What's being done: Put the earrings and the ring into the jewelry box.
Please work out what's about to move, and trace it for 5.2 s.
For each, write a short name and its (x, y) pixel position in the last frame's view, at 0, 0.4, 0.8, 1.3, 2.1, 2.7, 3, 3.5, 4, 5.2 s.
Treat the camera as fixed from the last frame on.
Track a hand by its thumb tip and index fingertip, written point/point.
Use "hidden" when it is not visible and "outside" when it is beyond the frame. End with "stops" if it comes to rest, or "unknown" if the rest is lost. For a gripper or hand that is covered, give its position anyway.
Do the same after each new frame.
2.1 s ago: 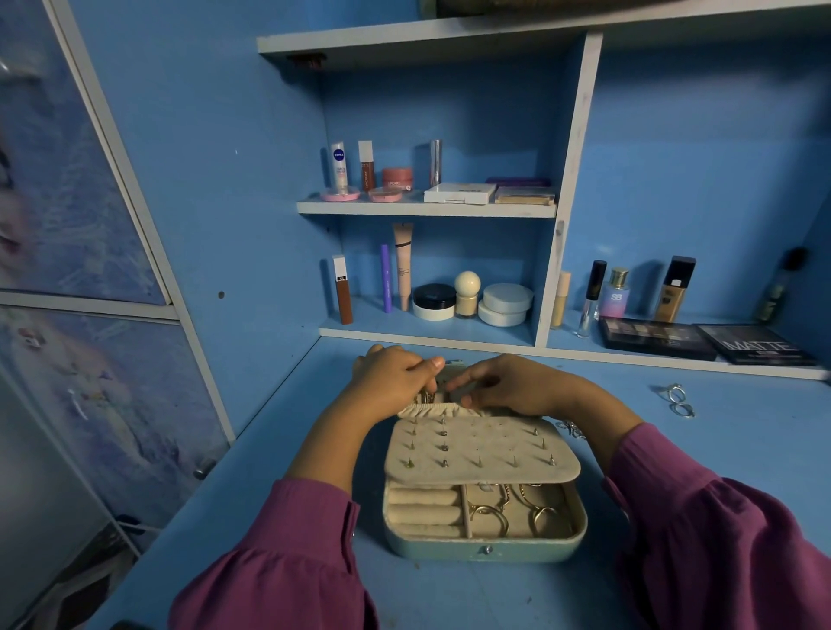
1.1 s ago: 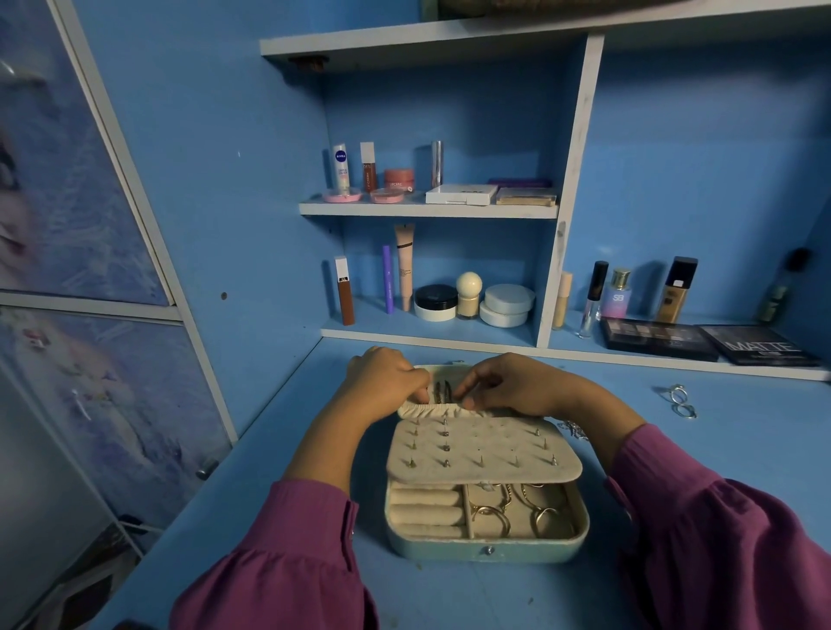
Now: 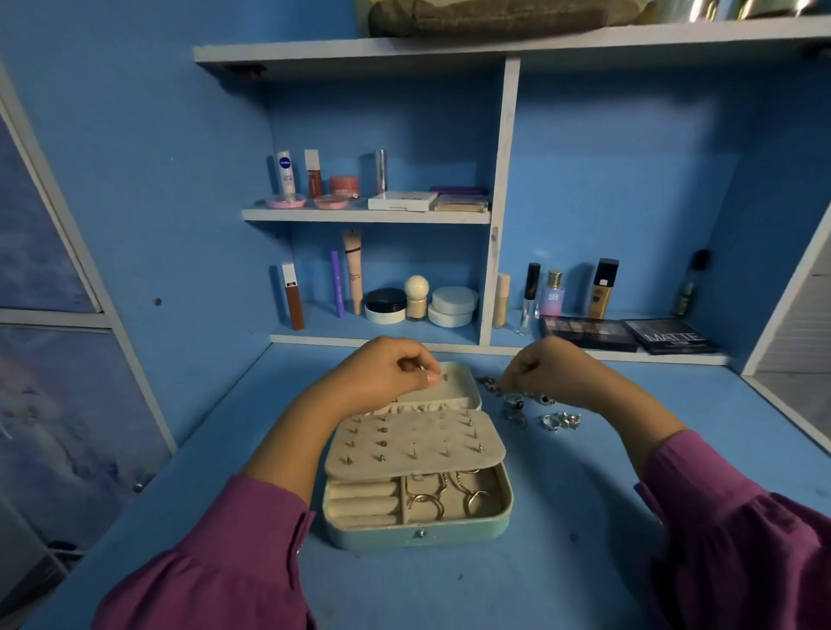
thin silver chain: hidden hidden (513, 387) (486, 337) (443, 350) (424, 341) (427, 353) (427, 360) (412, 355) (409, 379)
left hand: (438, 375)/(443, 372) (484, 387)/(489, 390) (466, 374)/(474, 374) (484, 353)/(491, 332) (416, 387)/(420, 380) (438, 376)/(444, 366) (416, 387)/(422, 382) (410, 395)/(392, 405) (413, 356)/(413, 349) (399, 362)/(409, 354)
right hand: (505, 383)/(503, 389) (524, 404)/(525, 409) (514, 368)/(519, 380) (484, 268)/(479, 285) (450, 309)/(446, 320) (423, 322)/(424, 324) (436, 325)/(437, 330) (429, 337)/(430, 342) (414, 343)/(415, 347) (416, 375)/(413, 381)

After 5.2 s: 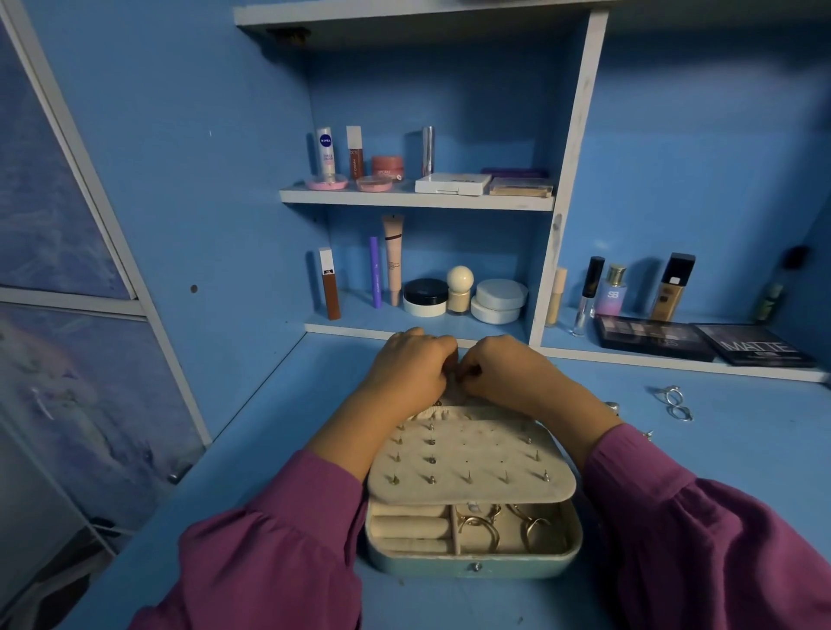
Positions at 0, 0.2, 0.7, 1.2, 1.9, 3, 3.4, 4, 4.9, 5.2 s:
thin silver chain: (453, 379) (456, 386) (462, 403) (458, 400) (459, 395) stops
thin gold chain with charms: (545, 392) (545, 392) (545, 392) (545, 392) (545, 392) (545, 392) (545, 392) (545, 392) (541, 375) (527, 347)
left hand: (444, 361)/(454, 353) (446, 375)/(455, 363) (433, 385)/(460, 395) (436, 389)/(459, 399) (436, 393)/(459, 388) (445, 402)/(451, 397) (452, 406)/(455, 400) (490, 370)/(494, 367) (466, 372)/(472, 371) (466, 367)/(474, 365)
right hand: (461, 376)/(456, 382) (456, 385)/(457, 387) (470, 403)/(467, 405) (476, 401)/(456, 404) (474, 397)/(464, 400) (472, 405)/(469, 400) (478, 402)/(474, 400) (558, 373)/(555, 379) (541, 353)/(551, 369) (534, 306)/(528, 325)

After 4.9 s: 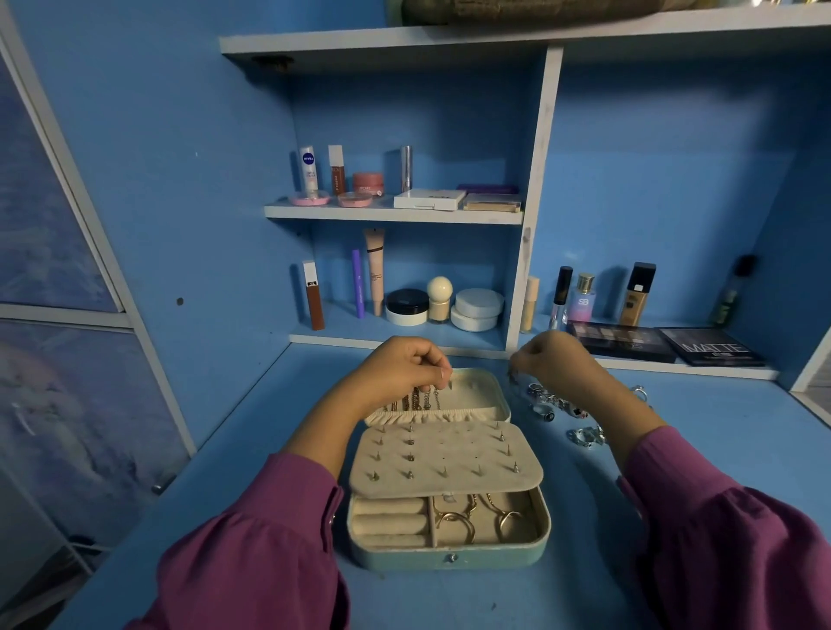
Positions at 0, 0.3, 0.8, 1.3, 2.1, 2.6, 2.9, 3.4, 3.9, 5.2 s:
thin gold chain with charms: (514, 378) (498, 352) (460, 372) (454, 379) (455, 373) (443, 363) (461, 373) (467, 379) (462, 378) (454, 388)
left hand: (444, 377)/(450, 376) (444, 372)/(452, 370) (451, 370)/(461, 352) (455, 373)/(457, 362) (443, 350)/(448, 351) (401, 335)/(407, 336) (444, 370)/(447, 370) (455, 399)/(464, 390) (455, 378)/(463, 366) (440, 377)/(439, 389)
right hand: (515, 357)/(525, 373) (505, 313)/(501, 331) (460, 343)/(457, 359) (478, 324)/(470, 341) (461, 349)/(463, 358) (485, 359)/(485, 362) (477, 349)/(476, 353) (470, 352)/(466, 355) (461, 356)/(460, 358) (464, 378)/(466, 388)

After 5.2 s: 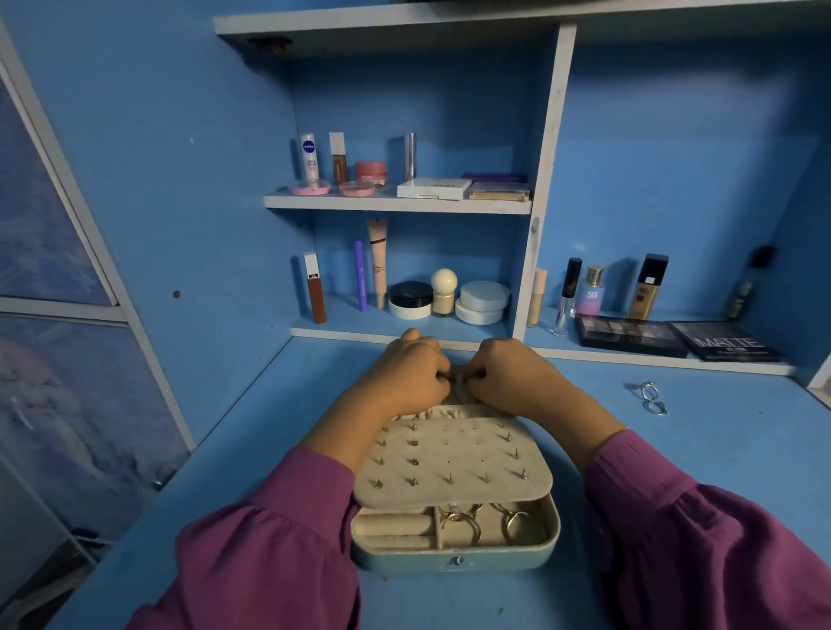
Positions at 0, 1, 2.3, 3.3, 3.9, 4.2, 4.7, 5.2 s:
thin gold chain with charms: (458, 383) (465, 402) (451, 396) (460, 393) stops
silver chain with ring pendant: (563, 395) (563, 395) (563, 395) (563, 395) (563, 395) (563, 395) (564, 393) (543, 366)
left hand: (444, 372)/(444, 384) (453, 398)/(464, 406) (429, 386)/(445, 391) (452, 382)/(449, 394) (456, 383)/(458, 386) (458, 373)/(464, 379) (460, 370)/(467, 373) (458, 369)/(465, 371)
right hand: (469, 373)/(471, 383) (468, 406)/(468, 407) (454, 391)/(464, 407) (466, 391)/(477, 409) (534, 342)/(531, 345) (553, 372)/(552, 375) (572, 378)/(576, 377) (543, 345)/(546, 364)

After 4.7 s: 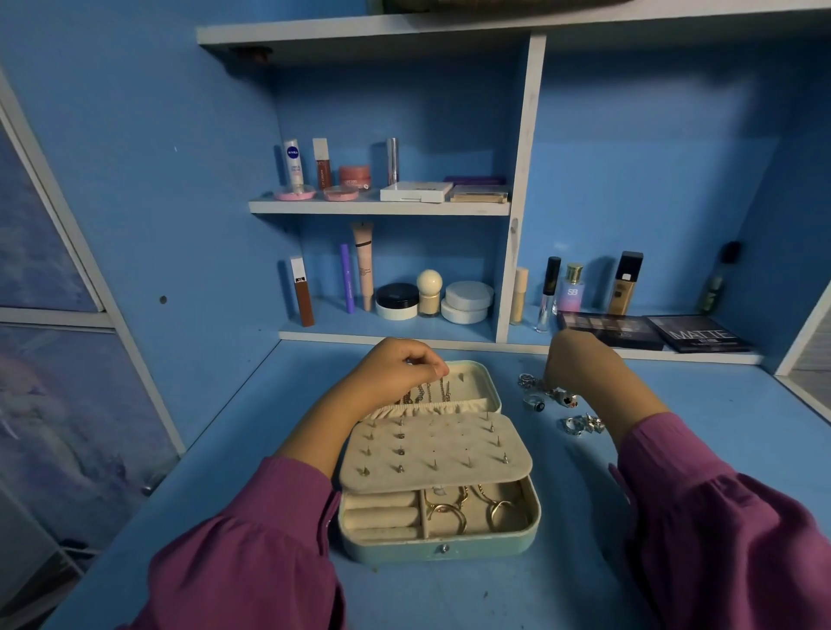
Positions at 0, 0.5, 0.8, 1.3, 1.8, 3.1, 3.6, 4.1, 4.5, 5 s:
silver chain with ring pendant: (545, 387) (524, 361) (485, 367) (461, 372) (429, 344) (471, 344) (468, 363) (470, 367) stops
left hand: (445, 367)/(452, 370) (443, 367)/(450, 368) (451, 365)/(455, 362) (455, 358)/(456, 359) (394, 309)/(400, 309) (461, 356)/(463, 359) (465, 391)/(469, 384) (465, 391)/(460, 374) (465, 395)/(473, 387) (469, 396)/(470, 388)
right hand: (554, 372)/(558, 371) (525, 341)/(528, 360) (482, 347)/(481, 359) (460, 358)/(458, 362) (470, 364)/(463, 365) (480, 296)/(478, 311) (464, 327)/(465, 341) (475, 344)/(472, 351) (478, 332)/(474, 339) (476, 335)/(473, 339)

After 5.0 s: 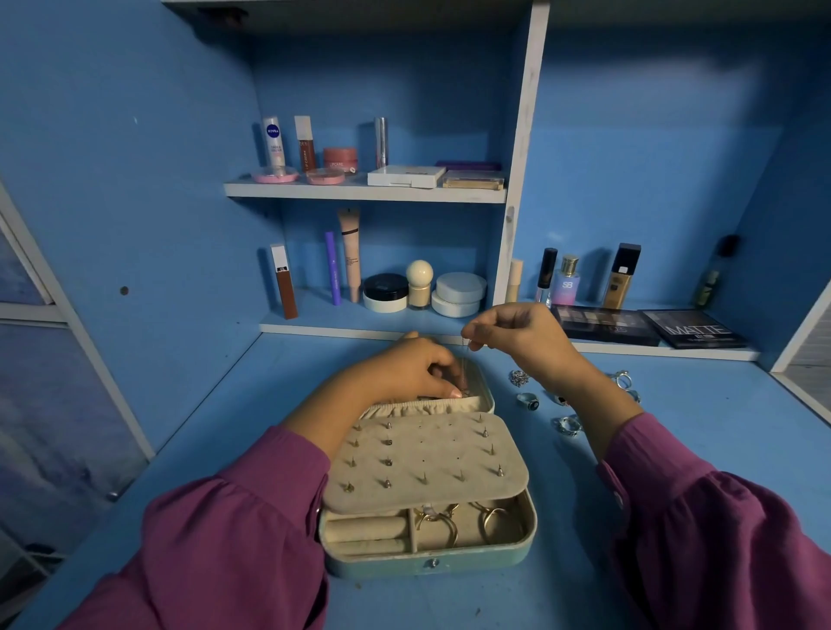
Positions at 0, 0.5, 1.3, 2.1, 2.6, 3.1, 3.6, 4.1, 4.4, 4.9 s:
silver chain with ring pendant: (465, 368) (463, 367) (463, 368) (464, 369) (456, 363) (456, 371) (458, 382) (464, 385) (457, 386) (457, 387)
left hand: (461, 394)/(462, 385) (462, 391)/(453, 389) (462, 403)/(455, 388) (453, 396)/(463, 396) (450, 359)/(446, 341) (439, 363)/(451, 371) (436, 365)/(454, 372) (441, 383)/(450, 394) (441, 362)/(454, 369) (437, 361)/(452, 368)
right hand: (468, 330)/(466, 335) (469, 325)/(466, 332) (471, 328)/(466, 332) (465, 340)/(461, 346) (465, 338)/(461, 344) (462, 360)/(449, 361) (466, 369)/(471, 375) (474, 377)/(468, 380) (458, 380)/(459, 373) (467, 354)/(466, 350)

